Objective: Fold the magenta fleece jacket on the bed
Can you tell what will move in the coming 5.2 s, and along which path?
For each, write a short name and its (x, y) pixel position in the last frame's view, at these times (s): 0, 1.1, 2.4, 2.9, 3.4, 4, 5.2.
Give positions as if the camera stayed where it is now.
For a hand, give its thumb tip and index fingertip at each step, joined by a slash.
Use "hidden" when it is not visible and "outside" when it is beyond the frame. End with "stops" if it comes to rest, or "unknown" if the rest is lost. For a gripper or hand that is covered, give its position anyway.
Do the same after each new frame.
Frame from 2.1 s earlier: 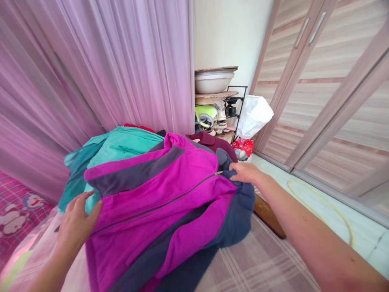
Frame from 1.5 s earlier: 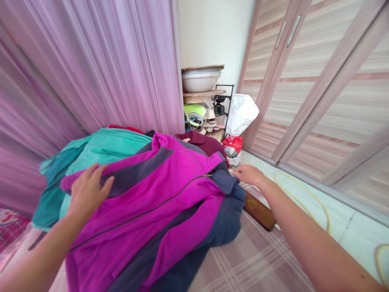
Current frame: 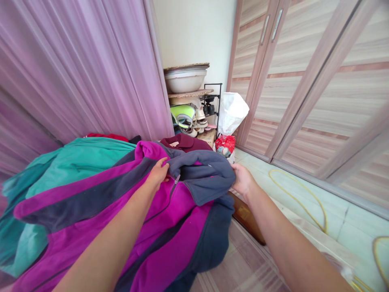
magenta and gray fleece jacket: (146, 227) (156, 223) (135, 227) (142, 219) (136, 224) (130, 238) (123, 250)
left hand: (170, 166)/(169, 158) (188, 149)/(182, 141) (41, 202)/(53, 203) (86, 172)/(88, 167) (89, 224)/(98, 211) outside outside
right hand: (223, 164)/(214, 166) (221, 165)/(222, 169) (189, 108)/(185, 108) (157, 148)/(157, 146) (192, 171)/(189, 171) (215, 255)/(194, 245) outside

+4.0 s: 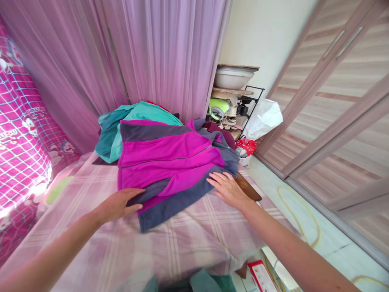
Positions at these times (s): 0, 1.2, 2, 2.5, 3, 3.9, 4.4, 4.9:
magenta and gray fleece jacket: (172, 162) (169, 165) (171, 161) (176, 166) (179, 178) (174, 177) stops
left hand: (140, 204)/(146, 192) (108, 213)/(119, 211) (106, 206)/(109, 198) (107, 190)/(109, 196) (123, 171)/(122, 171) (138, 154)/(137, 146) (118, 230)/(126, 224) (126, 202)/(130, 203)
right hand: (217, 191)/(206, 182) (206, 196)/(197, 196) (228, 174)/(229, 175) (240, 169)/(241, 175) (235, 174)/(238, 171) (215, 162)/(217, 154) (216, 162)/(221, 162) (219, 161)/(221, 164)

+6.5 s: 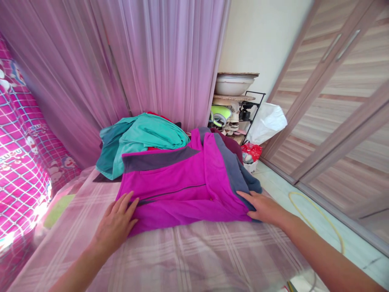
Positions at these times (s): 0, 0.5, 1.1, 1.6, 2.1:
magenta and gray fleece jacket: (185, 189) (185, 187) (174, 82) (172, 107) (170, 130)
left hand: (135, 217)/(139, 204) (134, 230)/(146, 210) (45, 49)/(30, 32) unknown
right hand: (249, 212)/(236, 192) (252, 207)/(238, 195) (301, 18)/outside unknown

